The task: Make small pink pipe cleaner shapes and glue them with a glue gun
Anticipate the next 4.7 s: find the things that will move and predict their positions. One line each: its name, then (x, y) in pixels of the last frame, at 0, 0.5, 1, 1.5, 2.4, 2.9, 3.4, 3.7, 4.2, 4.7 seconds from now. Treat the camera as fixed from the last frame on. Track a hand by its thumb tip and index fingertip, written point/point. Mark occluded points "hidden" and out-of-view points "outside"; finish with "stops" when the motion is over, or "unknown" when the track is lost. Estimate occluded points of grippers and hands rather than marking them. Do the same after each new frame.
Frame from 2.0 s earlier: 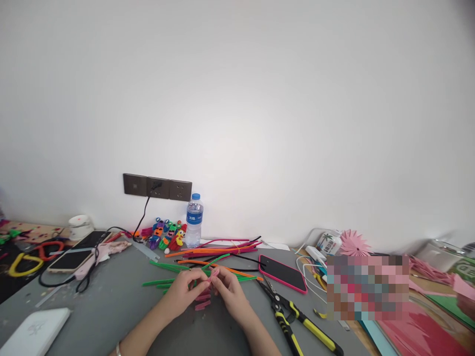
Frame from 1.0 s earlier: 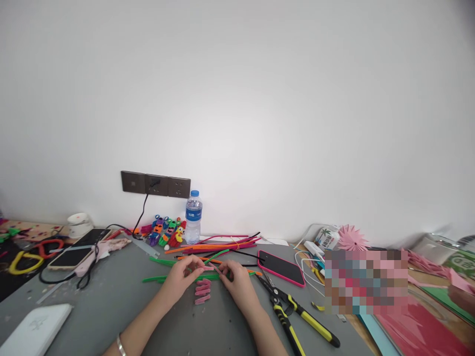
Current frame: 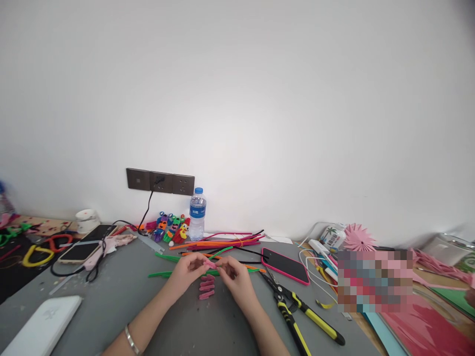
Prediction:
pink pipe cleaner piece: (212, 265) (211, 270) (210, 267) (209, 270) (211, 274) (212, 289) stops
pink pipe cleaner piece: hidden hidden hidden hidden hidden (214, 258) (231, 269) (228, 258) (222, 273) (223, 271)
left hand: (210, 265)/(210, 266) (210, 265)/(209, 268) (209, 259)/(206, 266) (208, 260)/(205, 266) (209, 263)/(207, 271) (214, 266)/(214, 270) (207, 257)/(202, 267) (213, 265)/(207, 272) (221, 293)/(216, 301) (220, 290)/(214, 297)
right hand: (218, 267)/(216, 269) (215, 270)/(214, 273) (213, 271)/(216, 273) (213, 275)/(214, 277) (215, 277)/(217, 280) (217, 266)/(218, 268) (230, 255)/(225, 258) (224, 258)/(221, 263) (220, 271)/(217, 272) (221, 271)/(225, 270)

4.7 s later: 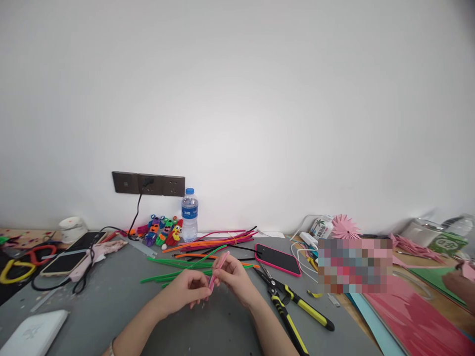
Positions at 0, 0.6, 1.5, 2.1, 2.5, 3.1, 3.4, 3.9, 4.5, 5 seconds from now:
pink pipe cleaner piece: (216, 271) (212, 267) (205, 269) (202, 264) (202, 263) (202, 261) (207, 268) (211, 274) stops
left hand: (214, 290)/(208, 298) (205, 269)/(205, 276) (208, 270)/(205, 270) (202, 262)/(200, 261) (203, 261)/(199, 266) (205, 265)/(202, 268) (210, 272)/(206, 275) (213, 283)/(207, 285) (213, 279)/(211, 288) (213, 279)/(212, 280)
right hand: (214, 272)/(218, 270) (217, 261)/(223, 266) (211, 268)/(216, 273) (207, 271)/(212, 273) (206, 272)/(211, 274) (210, 267)/(213, 270) (215, 263)/(214, 264) (213, 269)/(215, 266) stops

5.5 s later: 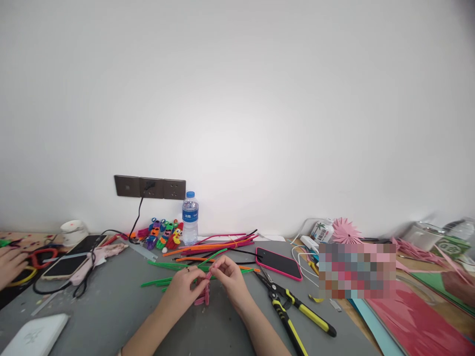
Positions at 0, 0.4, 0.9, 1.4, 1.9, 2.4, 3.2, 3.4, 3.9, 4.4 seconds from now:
pink pipe cleaner piece: (210, 274) (210, 274) (209, 274) (208, 275) (209, 274) (209, 277) (203, 265) (203, 265) (203, 268) (204, 272)
left hand: (207, 279)/(207, 286) (204, 278)/(207, 284) (204, 277)/(207, 283) (207, 279)/(207, 278) (206, 275)/(210, 281) (209, 275)/(209, 283) (203, 268)/(196, 279) (203, 269)/(196, 279) (202, 270)/(200, 279) (201, 272)/(201, 280)
right hand: (212, 269)/(216, 269) (213, 266)/(217, 269) (212, 267)/(216, 268) (211, 268)/(215, 270) (214, 268)/(212, 269) (212, 269)/(212, 275) (212, 270)/(204, 262) (212, 271)/(204, 262) (209, 271)/(204, 267) (206, 273)/(205, 273)

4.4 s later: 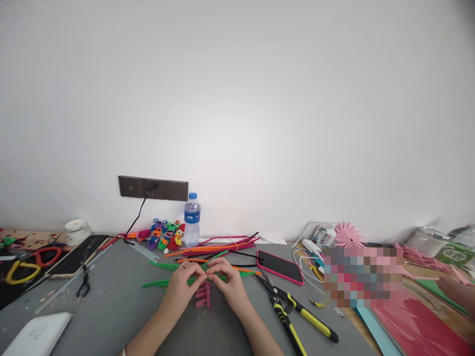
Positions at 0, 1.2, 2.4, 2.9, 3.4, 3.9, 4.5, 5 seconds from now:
pink pipe cleaner piece: (206, 273) (208, 274) (212, 281) (208, 285) (188, 256) (190, 262) (205, 277) (205, 277)
left hand: (203, 273)/(202, 281) (205, 276)/(204, 276) (209, 269)/(209, 274) (215, 279)/(216, 281) (195, 255)/(195, 255) (198, 263)/(194, 268) (211, 283)/(217, 275) (206, 268)/(214, 266)
right hand: (208, 274)/(206, 274) (211, 271)/(209, 277) (214, 269)/(217, 271) (209, 273)/(214, 276) (197, 308)/(199, 294) (203, 301)/(201, 302) (211, 275)/(212, 277) (210, 273)/(209, 277)

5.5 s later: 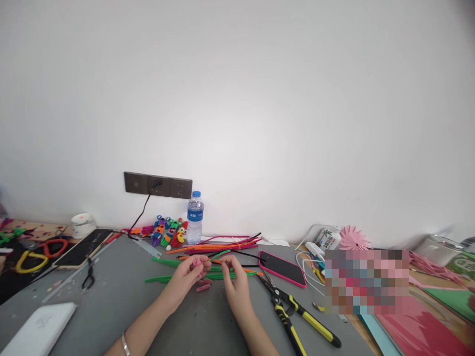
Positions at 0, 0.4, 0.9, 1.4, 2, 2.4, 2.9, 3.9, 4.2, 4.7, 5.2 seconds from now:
pink pipe cleaner piece: (206, 265) (204, 273) (206, 280) hidden hidden hidden hidden hidden hidden hidden hidden
left hand: (206, 264)/(207, 260) (215, 276)/(217, 264) (215, 281)/(206, 255) (216, 294)/(218, 264) (215, 297)/(211, 306) (215, 300)/(212, 310) (213, 294)/(210, 302) (200, 272)/(196, 277) (201, 277)/(195, 284) (205, 285)/(198, 291) (206, 290)/(204, 293)
right hand: (224, 263)/(219, 267) (219, 266)/(213, 265) (210, 281)/(206, 273) (212, 282)/(214, 281) (212, 291)/(212, 288) (210, 294)/(210, 285) (212, 288)/(212, 284) (203, 291)/(201, 291) (212, 290)/(205, 288) (206, 278)/(208, 278) (205, 285)/(206, 289)

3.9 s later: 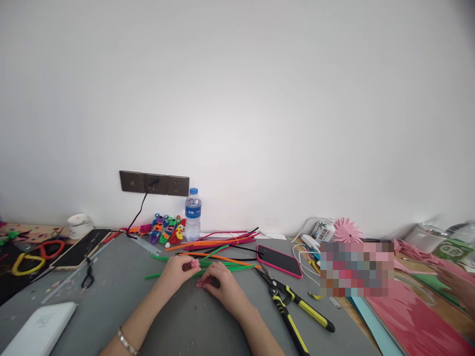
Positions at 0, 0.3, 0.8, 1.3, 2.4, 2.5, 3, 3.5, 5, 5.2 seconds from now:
folded pink pipe cleaner piece: (200, 284) (206, 282) (206, 274) (205, 280) (207, 279) (207, 281) (207, 284) (211, 281) hidden hidden
left hand: (200, 267)/(196, 273) (201, 273)/(195, 279) (205, 280)/(198, 286) (205, 285)/(204, 288) (208, 281)/(206, 289) (209, 284)/(206, 290) (207, 293)/(202, 293) (208, 279)/(206, 289) (200, 293)/(203, 293) (205, 281)/(204, 281)
right hand: (203, 285)/(201, 286) (212, 285)/(205, 283) (205, 273)/(207, 273) (205, 280)/(205, 284) (205, 279)/(208, 278) (205, 280)/(207, 279) (204, 287)/(208, 285) (209, 269)/(213, 275) (218, 261)/(215, 265) (212, 268)/(210, 272)

